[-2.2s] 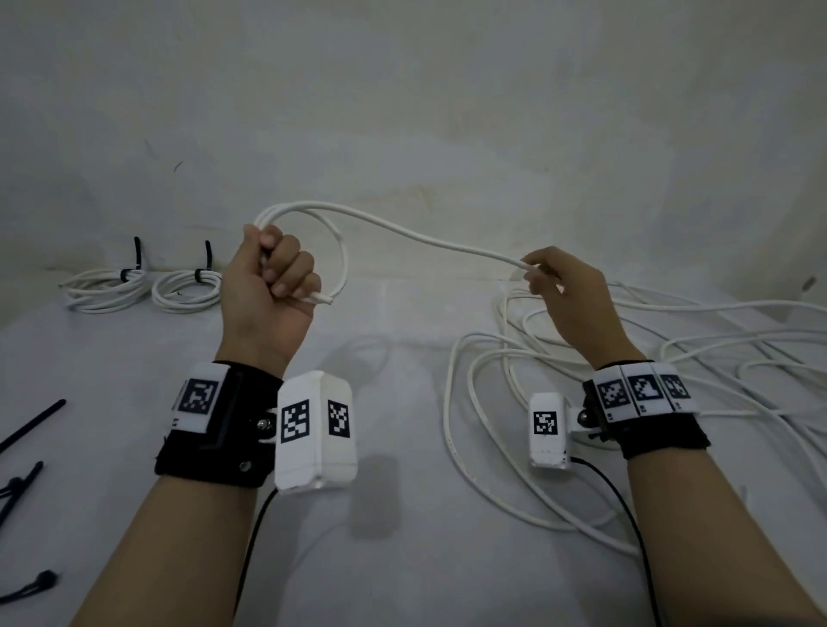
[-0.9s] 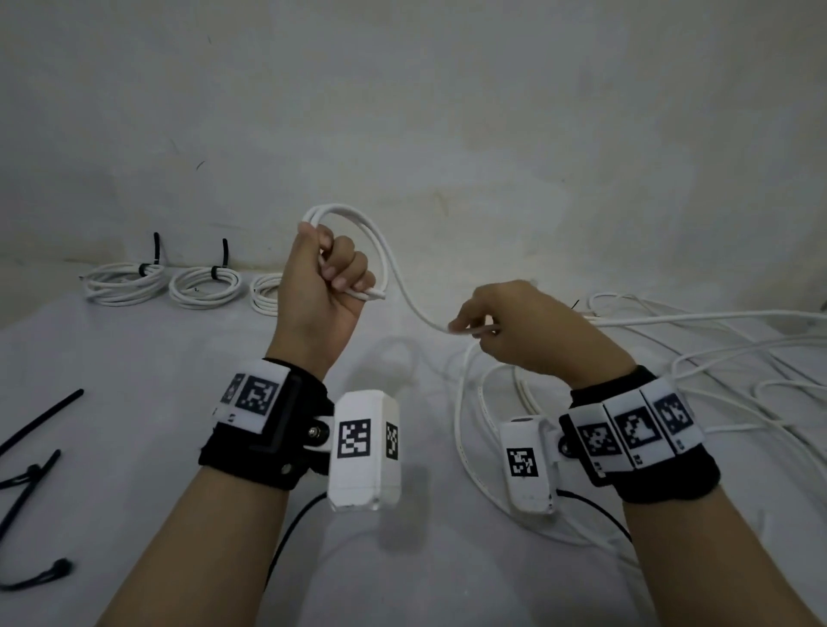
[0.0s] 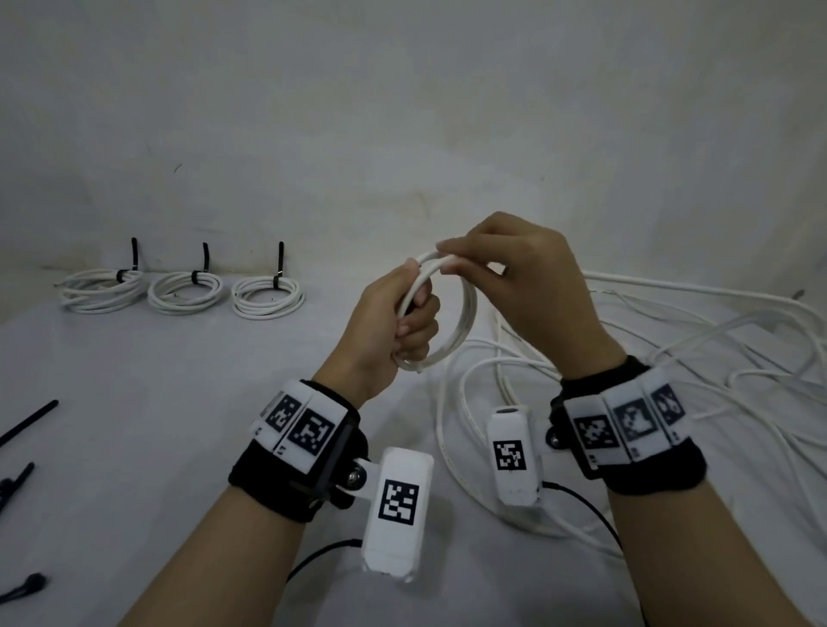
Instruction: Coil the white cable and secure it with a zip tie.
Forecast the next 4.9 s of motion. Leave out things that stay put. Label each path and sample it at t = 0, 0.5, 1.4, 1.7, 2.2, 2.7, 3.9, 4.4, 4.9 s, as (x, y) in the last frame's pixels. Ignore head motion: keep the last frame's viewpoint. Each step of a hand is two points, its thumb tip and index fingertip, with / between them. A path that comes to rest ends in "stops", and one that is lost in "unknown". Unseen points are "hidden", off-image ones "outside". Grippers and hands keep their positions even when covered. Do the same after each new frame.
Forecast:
white cable (coiled): (439, 310) (439, 307) (383, 264) (369, 256) (369, 267) (432, 306) (455, 317) (357, 270) (364, 264)
left hand: (411, 260)/(415, 304) (413, 251)/(409, 290) (333, 229)/(341, 268) (313, 224)/(325, 258) (320, 225)/(337, 261) (416, 257)/(436, 285) (421, 256)/(414, 296) (302, 228)/(312, 264) (306, 227)/(321, 261)
right hand: (443, 253)/(436, 243) (457, 271)/(438, 245) (697, 169)/(672, 172) (588, 264)/(574, 249) (515, 344)/(463, 351) (440, 286)/(448, 283) (467, 270)/(461, 265) (636, 253)/(621, 250) (577, 249)/(557, 243)

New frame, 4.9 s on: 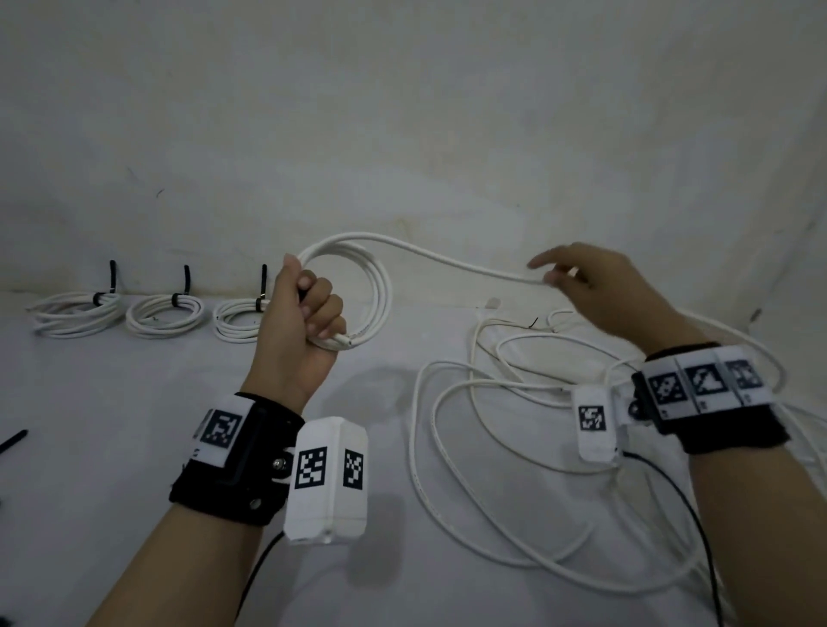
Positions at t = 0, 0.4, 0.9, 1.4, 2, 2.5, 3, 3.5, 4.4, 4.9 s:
white cable (coiled): (346, 290) (315, 280) (367, 299) (416, 349) (425, 363) (425, 355) (426, 346) (391, 307) (341, 280) (397, 301)
left hand: (290, 254)/(304, 288) (253, 253)/(273, 281) (324, 257)/(339, 292) (395, 283)/(418, 315) (390, 278)/(408, 329) (389, 268)/(396, 326) (402, 268)/(422, 319) (346, 251)/(341, 292) (282, 238)/(298, 276) (378, 256)/(393, 303)
right hand: (548, 275)/(530, 270) (477, 335)/(479, 336) (406, 355)/(420, 363) (381, 320)/(394, 327) (390, 311)/(409, 316) (421, 290)/(424, 289) (445, 296)/(424, 278) (454, 302)/(441, 295) (450, 345)/(450, 345) (397, 362)/(409, 351)

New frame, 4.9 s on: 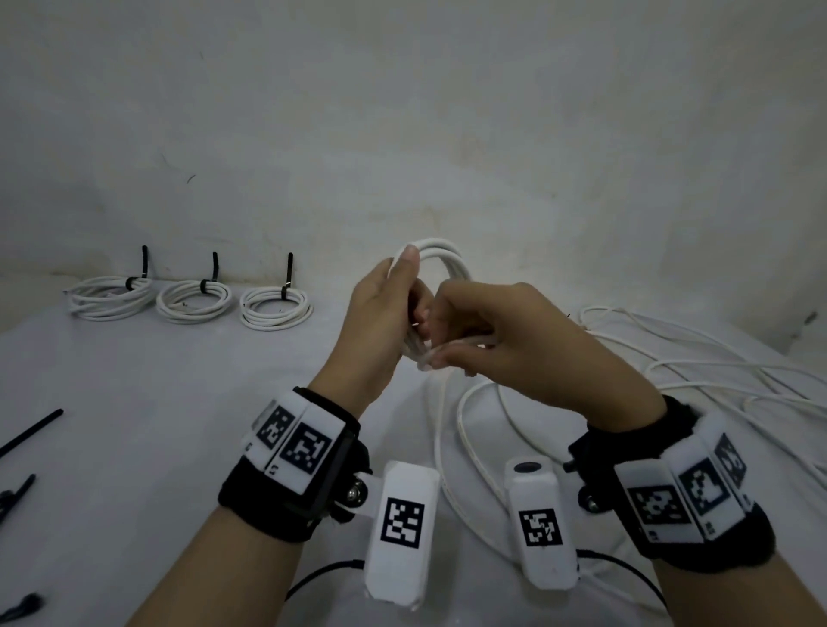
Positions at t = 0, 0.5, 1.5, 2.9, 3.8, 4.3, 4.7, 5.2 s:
white cable (coiled): (432, 291) (470, 358) (454, 322) (462, 339) (485, 332) (482, 368) (397, 429) (257, 474)
left hand: (413, 243)/(427, 293) (455, 268)/(453, 320) (430, 249)/(410, 297) (457, 282)/(427, 313) (475, 260)/(466, 325) (485, 289)/(470, 349) (381, 344)/(394, 410) (106, 412)/(133, 438)
right hand: (431, 356)/(444, 345) (446, 310)/(457, 306) (497, 293)/(481, 288) (468, 326)/(469, 283) (500, 262)/(500, 310) (528, 284)/(500, 349) (412, 336)/(419, 399) (277, 375)/(289, 439)

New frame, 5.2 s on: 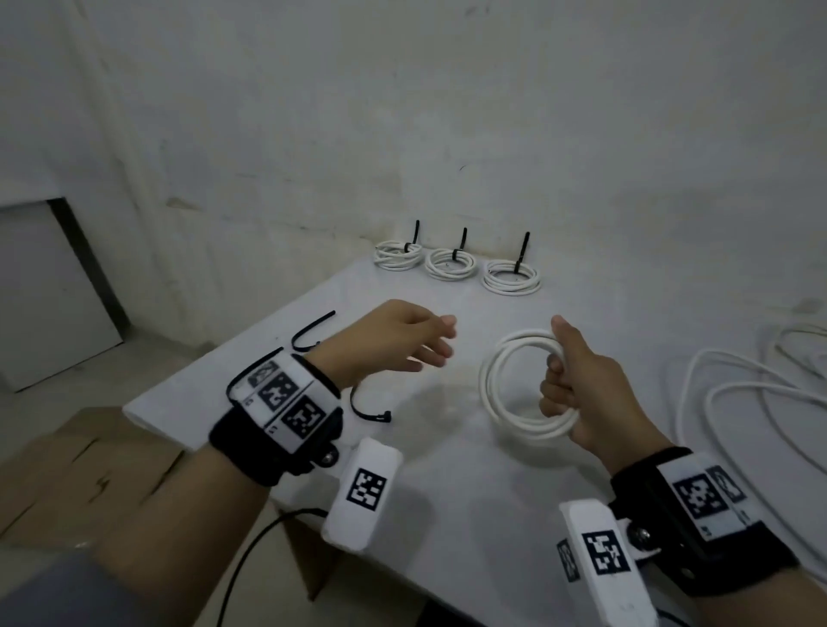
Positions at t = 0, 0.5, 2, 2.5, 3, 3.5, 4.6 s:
white cable (coiled): (527, 385) (537, 393) (611, 375) (627, 361) (633, 357) (625, 376) (632, 364)
black zip tie: (357, 403) (357, 403) (593, 367) (608, 363) (615, 364) (619, 328) (643, 311)
left hand: (450, 313)/(452, 337) (358, 388)/(336, 392) (588, 382)/(614, 377) (617, 381)/(619, 384) (625, 382)/(634, 386) (656, 342)/(652, 337) (635, 298)/(633, 321)
right hand: (551, 316)/(558, 365) (561, 320)/(565, 373) (638, 320)/(638, 354) (665, 301)/(677, 346) (679, 294)/(665, 327) (645, 303)/(652, 357) (672, 302)/(636, 318)

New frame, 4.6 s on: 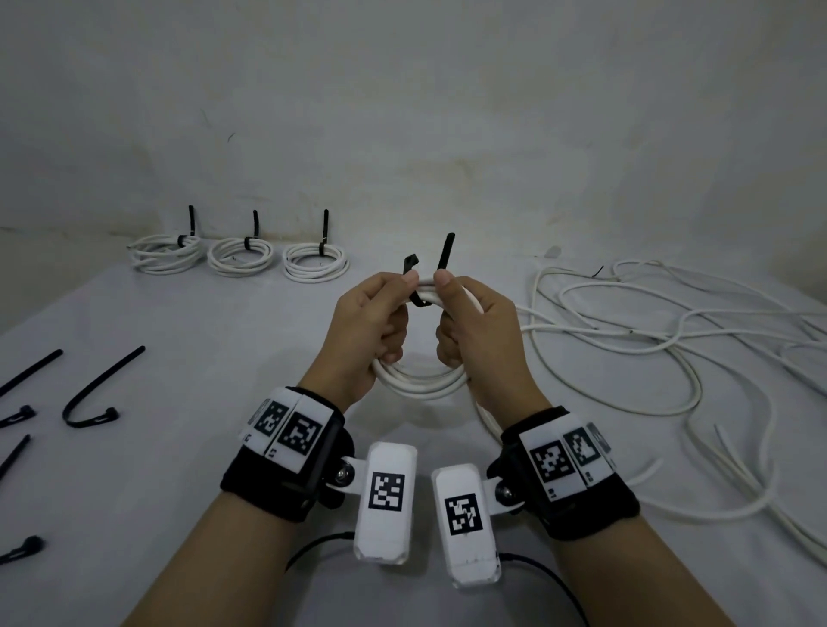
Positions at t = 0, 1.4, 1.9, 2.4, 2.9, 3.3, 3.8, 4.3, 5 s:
white cable (coiled): (421, 343) (448, 355) (452, 358) (455, 364) (453, 369) (452, 374) (452, 381) (453, 366) (460, 331)
black zip tie: (426, 284) (453, 298) (456, 300) (463, 310) (464, 314) (464, 319) (475, 301) (459, 279) (463, 248)
left hand: (412, 274)/(413, 299) (463, 298)/(457, 270) (464, 302)/(455, 267) (469, 310)/(465, 282) (472, 318)/(465, 293) (474, 323)/(472, 298) (477, 321)/(469, 311) (458, 303)/(455, 297) (442, 306)/(439, 307)
right hand: (443, 273)/(418, 294) (462, 297)/(461, 286) (464, 299)/(460, 286) (469, 305)/(463, 296) (469, 302)/(477, 284) (470, 277)/(478, 288) (467, 281)/(476, 288) (464, 281)/(460, 288) (477, 276)/(462, 298)

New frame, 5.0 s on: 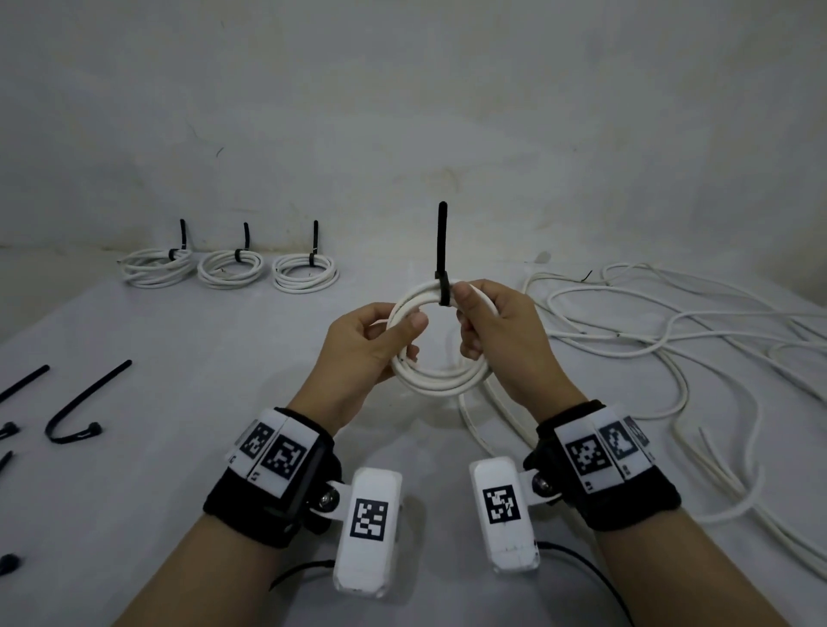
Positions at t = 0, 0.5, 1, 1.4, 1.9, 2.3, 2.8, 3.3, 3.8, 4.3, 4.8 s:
white cable (coiled): (441, 339) (430, 356) (447, 382) (455, 386) (417, 334) (396, 270) (385, 272) (384, 270) (382, 267) (387, 266) (397, 272)
black zip tie: (442, 256) (416, 275) (443, 296) (461, 297) (432, 254) (398, 222) (373, 253) (380, 259) (381, 242) (380, 249) (384, 250)
left hand: (422, 314)/(420, 315) (403, 297)/(425, 295) (428, 319)/(446, 311) (434, 322)/(456, 317) (399, 293)/(421, 312) (369, 241)/(387, 264) (363, 257)/(362, 268) (396, 289)/(366, 264) (389, 296)/(360, 255) (400, 283)/(361, 263) (410, 271)/(422, 260)
right hand: (456, 283)/(443, 306) (431, 301)/(431, 315) (445, 290)/(439, 286) (460, 283)/(458, 295) (461, 278)/(445, 311) (457, 334)/(452, 330) (453, 352)/(449, 339) stops

